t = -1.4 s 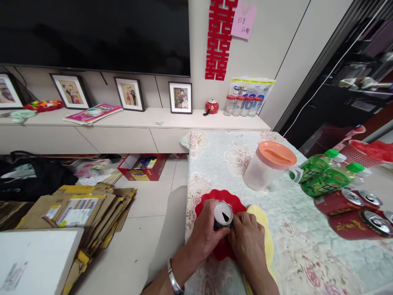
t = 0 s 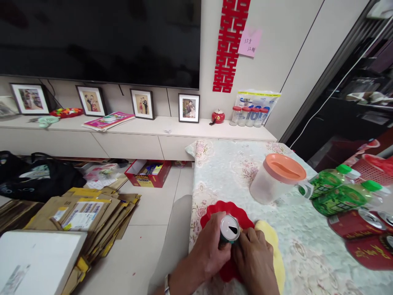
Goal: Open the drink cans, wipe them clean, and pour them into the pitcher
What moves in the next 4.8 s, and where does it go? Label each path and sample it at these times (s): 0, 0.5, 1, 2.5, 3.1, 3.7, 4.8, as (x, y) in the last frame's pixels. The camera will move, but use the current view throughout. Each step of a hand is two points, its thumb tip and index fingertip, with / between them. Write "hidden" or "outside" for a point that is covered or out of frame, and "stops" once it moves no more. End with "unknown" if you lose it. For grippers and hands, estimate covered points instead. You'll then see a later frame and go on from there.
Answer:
yellow cleaning cloth: (271, 252) (256, 242) (267, 248) (266, 254) (264, 261) (256, 261) (260, 256)
left hand: (224, 245)/(228, 214) (231, 245)/(232, 219) (233, 249)/(231, 217) (226, 244)/(230, 220) (229, 243)/(228, 221) (234, 243)/(229, 214) (233, 247)/(231, 218)
right hand: (239, 241)/(235, 235) (248, 245)/(247, 240) (241, 244)/(235, 236) (238, 240)/(237, 229) (237, 241)/(233, 236) (245, 242)/(242, 229) (238, 235)/(232, 231)

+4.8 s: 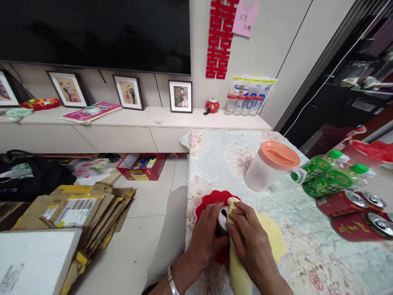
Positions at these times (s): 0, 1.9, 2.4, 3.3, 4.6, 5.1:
yellow cleaning cloth: (254, 242) (253, 250) (255, 250) (253, 252) (254, 250) (259, 248)
right hand: (233, 223)/(227, 219) (246, 225)/(235, 226) (244, 228)/(235, 231) (246, 228)/(239, 224) (243, 226)/(238, 216) (239, 230)/(230, 225)

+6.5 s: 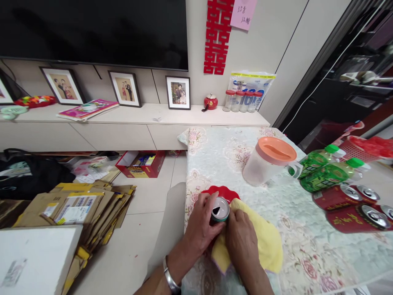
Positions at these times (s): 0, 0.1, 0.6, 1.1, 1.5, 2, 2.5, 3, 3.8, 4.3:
yellow cleaning cloth: (255, 238) (255, 238) (248, 240) (250, 240) (255, 237) (249, 240) (255, 237) (247, 241) (246, 240) (253, 237)
right hand: (234, 223)/(225, 215) (234, 222)/(225, 216) (236, 217)/(232, 206) (232, 217)/(227, 209) (232, 221)/(224, 214) (233, 217)/(230, 207) (231, 221)/(224, 216) (235, 218)/(232, 207) (233, 217)/(229, 207) (232, 222)/(224, 217)

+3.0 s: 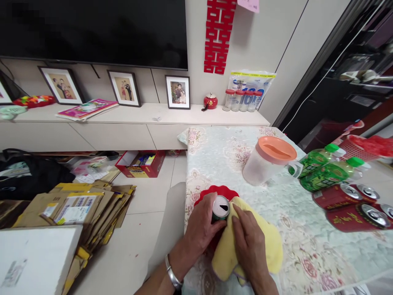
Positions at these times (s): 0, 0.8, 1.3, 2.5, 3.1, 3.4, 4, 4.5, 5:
yellow cleaning cloth: (247, 240) (246, 239) (253, 236) (247, 243) (242, 242) (239, 241) (239, 236) (243, 242) (240, 231)
left hand: (221, 221)/(218, 196) (220, 223)/(220, 200) (219, 223)/(219, 199) (224, 221)/(219, 198) (224, 220)/(220, 198) (225, 218)/(222, 201) stops
right hand: (235, 218)/(231, 207) (233, 217)/(229, 206) (232, 222)/(224, 216) (232, 216)/(227, 209) (230, 211)/(227, 216) (224, 204)/(221, 210) (224, 205)/(222, 213) (233, 215)/(227, 223) (226, 210)/(220, 215)

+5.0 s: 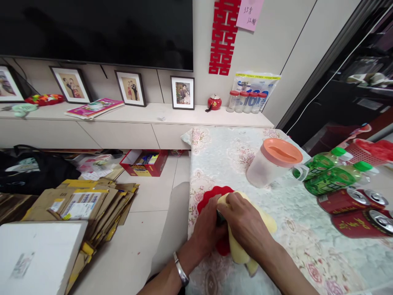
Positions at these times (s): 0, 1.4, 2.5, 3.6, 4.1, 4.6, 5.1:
right hand: (230, 211)/(224, 216) (236, 207)/(228, 210) (229, 204)/(228, 212) (227, 206)/(225, 206) (227, 202)/(224, 210) (229, 208)/(227, 207) (226, 202)/(226, 213)

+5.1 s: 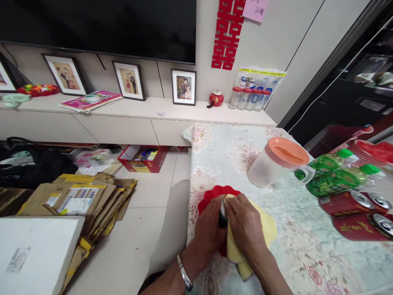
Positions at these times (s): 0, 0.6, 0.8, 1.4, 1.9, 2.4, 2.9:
right hand: (228, 202)/(228, 214) (238, 212)/(229, 214) (243, 213)/(232, 213) (232, 202)/(230, 212) (244, 215)/(242, 225) (238, 214)/(230, 215) (231, 217)/(222, 222)

